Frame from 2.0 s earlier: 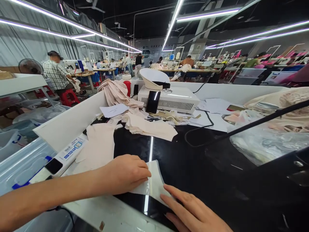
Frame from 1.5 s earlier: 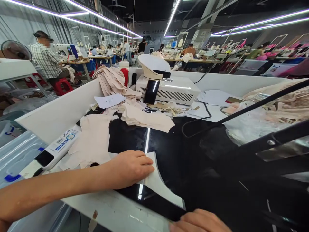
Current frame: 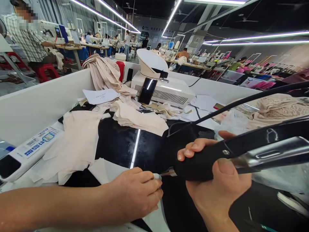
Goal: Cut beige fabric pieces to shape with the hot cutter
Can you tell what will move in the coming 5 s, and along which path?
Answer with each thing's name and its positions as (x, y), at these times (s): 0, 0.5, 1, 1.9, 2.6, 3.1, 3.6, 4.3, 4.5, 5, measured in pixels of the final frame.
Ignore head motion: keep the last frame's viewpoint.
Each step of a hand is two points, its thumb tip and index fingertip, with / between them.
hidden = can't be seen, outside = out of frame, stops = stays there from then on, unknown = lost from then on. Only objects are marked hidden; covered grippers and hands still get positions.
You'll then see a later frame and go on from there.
black handheld hot cutter: (239, 155) (236, 154) (234, 154) (233, 155) (236, 148) (234, 149) (236, 148) (241, 150) (273, 166) (306, 204)
pale seamed fabric piece: (138, 197) (137, 196) (135, 196) (135, 195) (136, 195) (135, 194) (134, 193) (134, 195) (132, 184) (127, 173)
left hand: (161, 199)/(161, 191) (160, 200)/(158, 188) (160, 200)/(157, 187) (161, 198)/(158, 187) (160, 196)/(158, 188) (160, 196)/(158, 187) (157, 196)/(158, 186) (156, 195)/(158, 186) (147, 179)/(150, 171) (165, 226)/(168, 211)
right hand: (211, 149)/(221, 133) (208, 149)/(216, 135) (207, 147)/(214, 135) (207, 150)/(214, 136) (200, 147)/(209, 135) (202, 150)/(205, 135) (205, 149)/(208, 135) (208, 149)/(215, 136) (240, 162)/(243, 145) (284, 217)/(269, 176)

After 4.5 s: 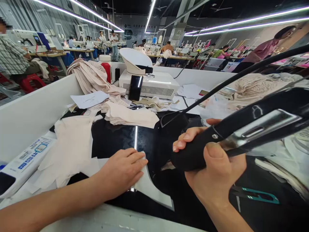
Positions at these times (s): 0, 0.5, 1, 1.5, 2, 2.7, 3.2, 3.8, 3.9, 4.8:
black handheld hot cutter: (237, 135) (268, 162) (264, 160) (271, 162) (274, 160) (272, 161) (266, 161) (271, 174) (270, 176) (255, 183)
pale seamed fabric piece: (131, 177) (124, 168) (123, 167) (123, 166) (123, 166) (123, 166) (123, 166) (123, 166) (123, 166) (126, 167)
left hand: (144, 171)/(147, 162) (163, 207)/(165, 194) (159, 203)/(159, 186) (157, 201)/(158, 185) (161, 202)/(160, 187) (160, 200)/(159, 185) (158, 200)/(159, 187) (159, 200)/(159, 187) (158, 198)/(159, 187) (154, 190)/(154, 189)
right hand: (203, 136)/(210, 122) (232, 170)/(228, 143) (221, 168)/(223, 144) (234, 168)/(226, 144) (234, 164)/(229, 142) (228, 163)/(228, 141) (218, 161)/(222, 144) (230, 173)/(229, 150) (228, 174)/(227, 150) (237, 182)/(235, 154)

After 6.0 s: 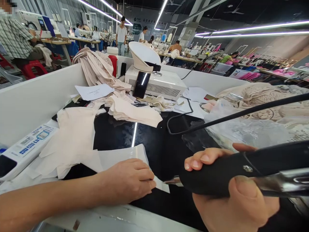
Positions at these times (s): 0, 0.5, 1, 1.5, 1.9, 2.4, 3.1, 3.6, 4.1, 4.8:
black handheld hot cutter: (256, 174) (259, 174) (254, 177) (268, 186) (269, 184) (271, 150) (237, 137) (230, 135) (223, 138) (225, 137)
pale seamed fabric piece: (126, 162) (126, 162) (125, 162) (125, 161) (125, 161) (141, 167) (135, 178) (132, 179) stops
left hand: (153, 187)/(152, 187) (153, 187)/(152, 187) (154, 189)/(155, 187) (153, 188)/(152, 188) (153, 190)/(153, 188) (141, 165)/(144, 169) (149, 177)/(156, 163) (147, 184)/(153, 164) (145, 182)/(154, 164) (144, 183)/(152, 164)
right hand: (233, 168)/(237, 146) (233, 168)/(235, 146) (218, 171)/(223, 150) (236, 182)/(236, 156) (230, 175)/(232, 155) (226, 144)/(237, 137) (206, 137)/(212, 136) (198, 137)/(205, 136) (192, 137)/(198, 137) (194, 137)/(199, 136)

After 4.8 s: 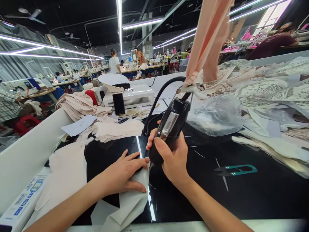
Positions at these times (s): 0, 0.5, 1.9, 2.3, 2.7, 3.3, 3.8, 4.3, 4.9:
black handheld hot cutter: (169, 128) (169, 127) (169, 135) (170, 137) (166, 141) (168, 140) (173, 131) (179, 141) (194, 161)
pale seamed fabric piece: (133, 198) (131, 198) (131, 201) (131, 201) (131, 202) (131, 202) (133, 191) (134, 188) (136, 192)
left hand: (145, 196)/(147, 173) (144, 197)/(148, 172) (143, 192)/(152, 170) (143, 195)/(152, 169) (144, 194)/(153, 167) (144, 195)/(152, 164) (130, 193)/(137, 196) (128, 173)/(139, 172) (139, 173)/(144, 173)
right hand: (151, 136)/(157, 133) (150, 136)/(157, 130) (148, 143)/(155, 134) (148, 148)/(155, 138) (146, 152)/(152, 139) (148, 148)/(153, 139) (142, 147)/(157, 135) (155, 150)/(164, 136) (186, 168)/(183, 144)

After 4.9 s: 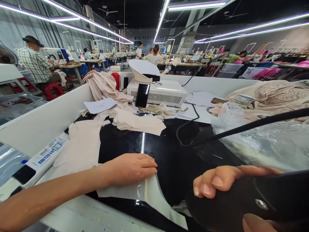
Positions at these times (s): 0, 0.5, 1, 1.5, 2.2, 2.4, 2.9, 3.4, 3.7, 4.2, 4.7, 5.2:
black handheld hot cutter: (261, 203) (261, 209) (237, 172) (214, 135) (210, 135) (221, 140) (215, 141) (237, 149) (227, 147) (221, 150) (231, 155) (294, 207)
pale seamed fabric piece: (142, 189) (139, 191) (139, 194) (138, 193) (137, 192) (138, 192) (137, 192) (138, 193) (137, 194) (137, 194) (137, 193) (137, 190)
left hand: (150, 172)/(154, 173) (147, 175)/(150, 176) (147, 175)/(149, 177) (146, 176)/(152, 174) (146, 175)/(151, 175) (146, 174)/(151, 175) (145, 174)/(151, 175) (152, 187)/(150, 186) (150, 187)/(150, 187) (147, 185)/(151, 188) (145, 186)/(151, 189) (155, 199)/(158, 197)
right hand: (244, 205)/(239, 171) (269, 193)/(230, 203) unknown

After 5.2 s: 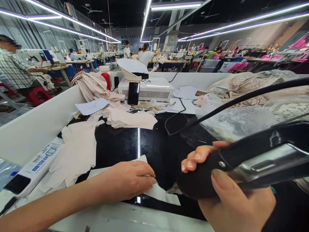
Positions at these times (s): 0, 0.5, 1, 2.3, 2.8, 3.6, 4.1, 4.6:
black handheld hot cutter: (244, 162) (243, 166) (239, 157) (225, 147) (217, 143) (224, 136) (241, 126) (241, 126)
pale seamed fabric piece: (135, 180) (131, 174) (128, 173) (132, 178) (132, 178) (132, 179) (132, 173) (136, 178)
left hand: (152, 184)/(155, 183) (146, 183)/(149, 183) (144, 186)/(147, 184) (152, 194)/(156, 191) (151, 193)/(155, 190) (138, 156)/(137, 157) (145, 151)/(136, 153) (146, 150)/(144, 148)
right hand: (209, 160)/(214, 144) (203, 167)/(213, 152) (194, 158)/(204, 143) (180, 147)/(193, 140) (174, 144)/(190, 138) (185, 136)/(199, 132) (203, 184)/(205, 181) unknown

